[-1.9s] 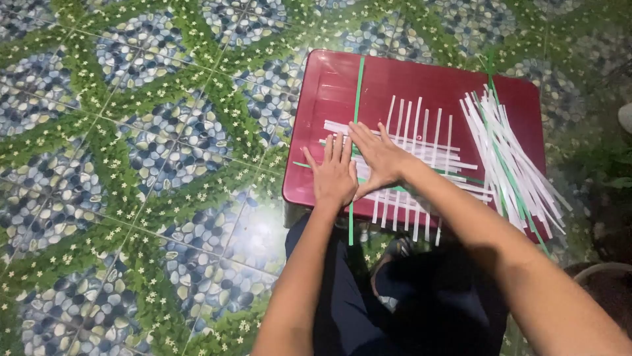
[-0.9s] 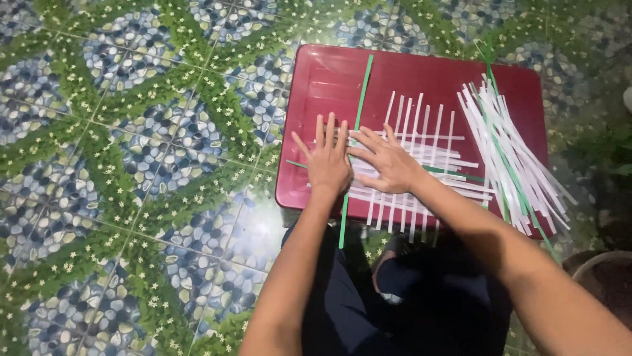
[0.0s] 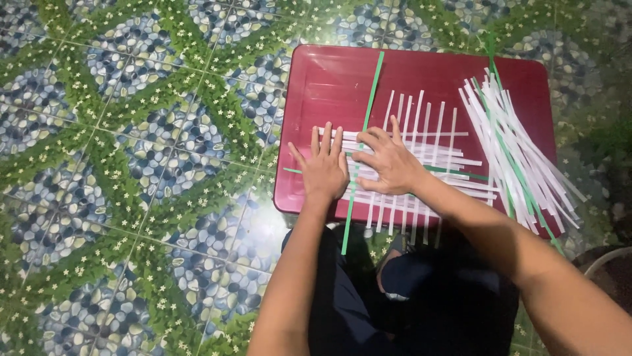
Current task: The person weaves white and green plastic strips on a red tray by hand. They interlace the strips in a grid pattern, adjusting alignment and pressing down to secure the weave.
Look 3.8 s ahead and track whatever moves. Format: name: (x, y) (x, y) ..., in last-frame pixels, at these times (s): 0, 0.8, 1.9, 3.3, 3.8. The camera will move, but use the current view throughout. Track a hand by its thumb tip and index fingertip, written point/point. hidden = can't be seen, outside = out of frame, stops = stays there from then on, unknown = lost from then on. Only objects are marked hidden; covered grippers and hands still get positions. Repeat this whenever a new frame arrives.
right hand: (356, 180)/(354, 160) (361, 185)/(358, 163) (361, 181)/(379, 133) (389, 143)/(388, 136) (401, 142)/(397, 132)

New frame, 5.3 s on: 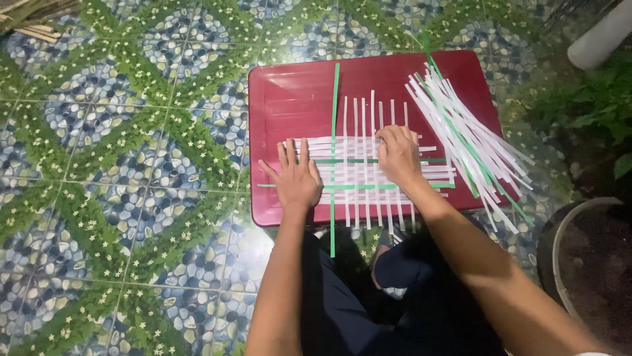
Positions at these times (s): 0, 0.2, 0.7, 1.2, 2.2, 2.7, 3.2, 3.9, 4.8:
white plastic strip: hidden hidden hidden hidden hidden hidden hidden outside (527, 269)
left hand: (312, 163)/(305, 141) (311, 164)/(303, 141) (313, 162)/(302, 140) (322, 183)/(314, 162) (378, 290)/(383, 282) (382, 294)/(387, 284) (397, 286)/(399, 277) (427, 252)/(426, 246) (420, 244)/(421, 241)
right hand: (386, 142)/(378, 139) (383, 141)/(376, 139) (383, 144)/(381, 133) (377, 181)/(379, 159) (455, 187)/(460, 181) (478, 196)/(471, 204) (489, 193)/(483, 197) outside (439, 231)/(431, 222)

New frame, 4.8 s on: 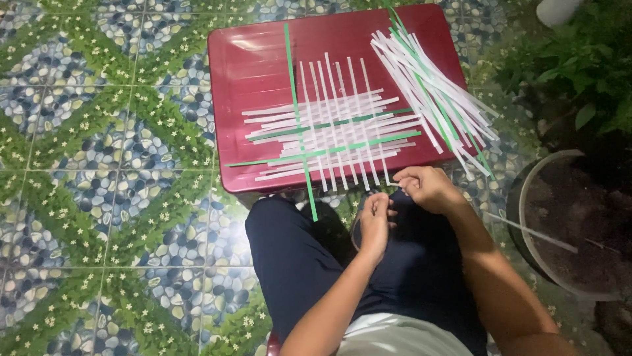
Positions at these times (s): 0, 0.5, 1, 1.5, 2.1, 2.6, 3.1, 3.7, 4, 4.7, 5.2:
white plastic strip: (482, 213) (459, 198) (452, 185) (453, 185) (445, 184) (445, 171) (432, 181) (430, 178) (424, 176) (412, 174) (410, 175)
left hand: (385, 199)/(387, 197) (373, 185)/(377, 187) (372, 181)/(376, 182) (372, 188)/(368, 191) (375, 190)/(367, 197) (372, 187)/(366, 198) (371, 190)/(364, 197) (348, 199)/(342, 177) (346, 197)/(342, 186) (337, 185)/(341, 184) (330, 181)/(340, 185)
right hand: (403, 186)/(396, 178) (399, 182)/(397, 170) (394, 178)/(391, 164) (385, 181)/(389, 167) (392, 185)/(390, 178) (388, 179)/(384, 176) (384, 182)/(379, 175) (384, 180)/(378, 174) (379, 178)/(372, 175) (376, 178)/(368, 176) (373, 178)/(368, 168)

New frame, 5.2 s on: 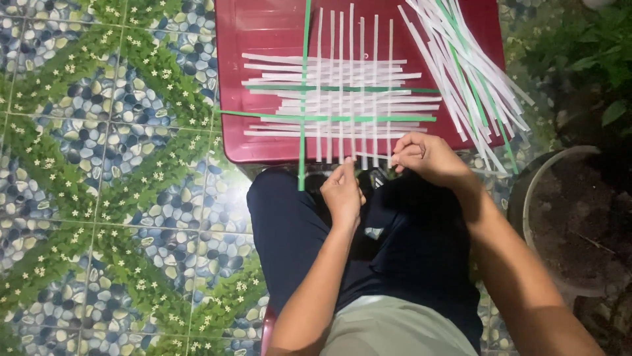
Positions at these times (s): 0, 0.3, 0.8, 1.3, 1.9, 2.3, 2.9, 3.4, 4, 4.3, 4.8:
white plastic strip: (438, 165) (437, 168) (441, 170) (442, 170) (436, 168) (436, 164) (428, 166) (425, 165) (422, 168) (422, 164) (417, 159)
left hand: (348, 162)/(358, 167) (358, 163)/(357, 166) (357, 165)/(359, 169) (354, 168)/(359, 168) (350, 169)/(356, 173) (354, 173)/(354, 170) (325, 173)/(346, 175) (330, 167)/(332, 168) (333, 169)/(344, 165) (337, 170)/(346, 165) (336, 171)/(341, 171)
right hand: (395, 164)/(391, 151) (397, 166)/(391, 153) (401, 166)/(399, 151) (396, 167)/(401, 154) (402, 174)/(402, 160) (405, 168)/(401, 163) (397, 168)/(394, 162) (397, 166)/(394, 161) (405, 167)/(407, 159) (400, 166)/(402, 162) (406, 163)/(401, 159)

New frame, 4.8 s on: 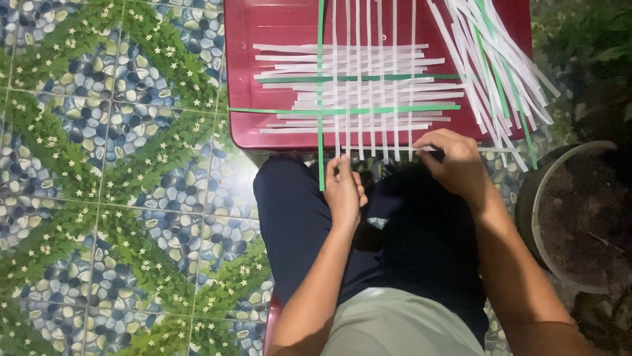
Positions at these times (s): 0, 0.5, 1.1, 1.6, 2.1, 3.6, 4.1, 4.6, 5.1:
white plastic strip: (431, 148) (431, 147) (430, 148) (428, 152) (431, 154) (420, 153) stops
left hand: (344, 158)/(350, 158) (342, 158)/(344, 163) (347, 158)/(345, 161) (348, 158)/(344, 163) (314, 171)/(321, 164) (315, 163)/(326, 166) stops
right hand: (418, 153)/(414, 148) (417, 150)/(414, 147) (414, 150)/(414, 150) (406, 150)/(409, 150) (424, 157)/(426, 152) (411, 150)/(415, 153) (415, 152)/(417, 151) (414, 154)/(412, 153) (413, 156)/(412, 154)

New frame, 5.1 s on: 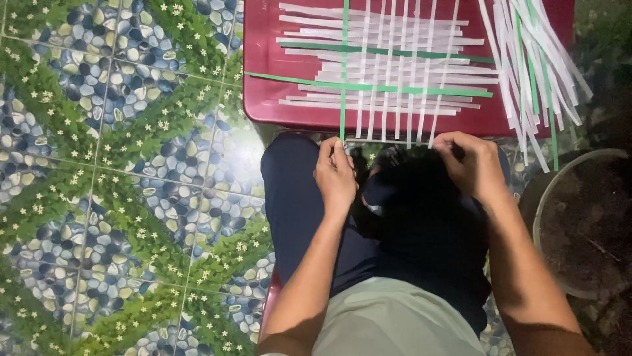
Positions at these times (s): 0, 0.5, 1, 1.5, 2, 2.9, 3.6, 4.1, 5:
left hand: (336, 146)/(347, 147) (336, 146)/(347, 148) (337, 146)/(347, 149) (319, 147)/(342, 141) (362, 147)/(361, 141) (356, 144)/(360, 137) (362, 148)/(361, 139) stops
right hand: (435, 146)/(435, 144) (442, 150)/(440, 141) (438, 151)/(440, 142) (441, 146)/(441, 140) (444, 144)/(443, 137) (443, 144)/(442, 138) (391, 134)/(392, 130) (360, 140)/(361, 134) (367, 140)/(374, 146)

